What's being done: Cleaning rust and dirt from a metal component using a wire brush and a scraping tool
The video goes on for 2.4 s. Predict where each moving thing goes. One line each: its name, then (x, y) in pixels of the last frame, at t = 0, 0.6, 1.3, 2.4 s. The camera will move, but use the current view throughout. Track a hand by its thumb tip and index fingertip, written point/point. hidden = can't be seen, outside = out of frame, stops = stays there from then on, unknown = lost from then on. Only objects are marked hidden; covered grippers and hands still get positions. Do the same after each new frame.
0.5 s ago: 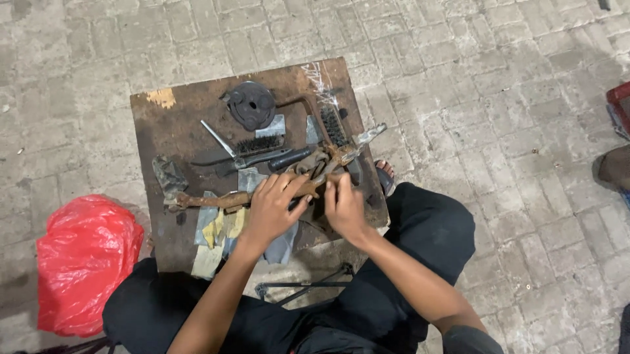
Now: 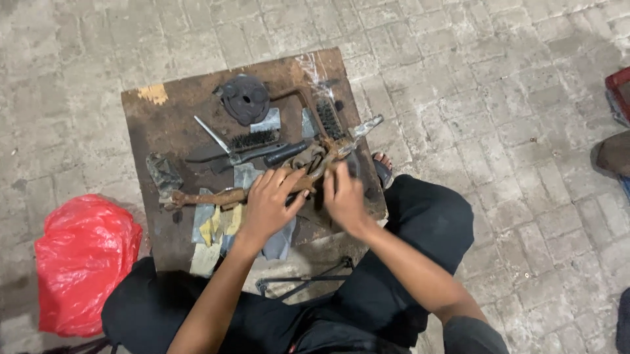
small piece of sandpaper: (335, 167) (334, 164) (322, 181) (326, 170)
right hand: (325, 173)/(324, 171) (332, 168)/(328, 170) (317, 191)/(316, 185) (330, 180)/(322, 168)

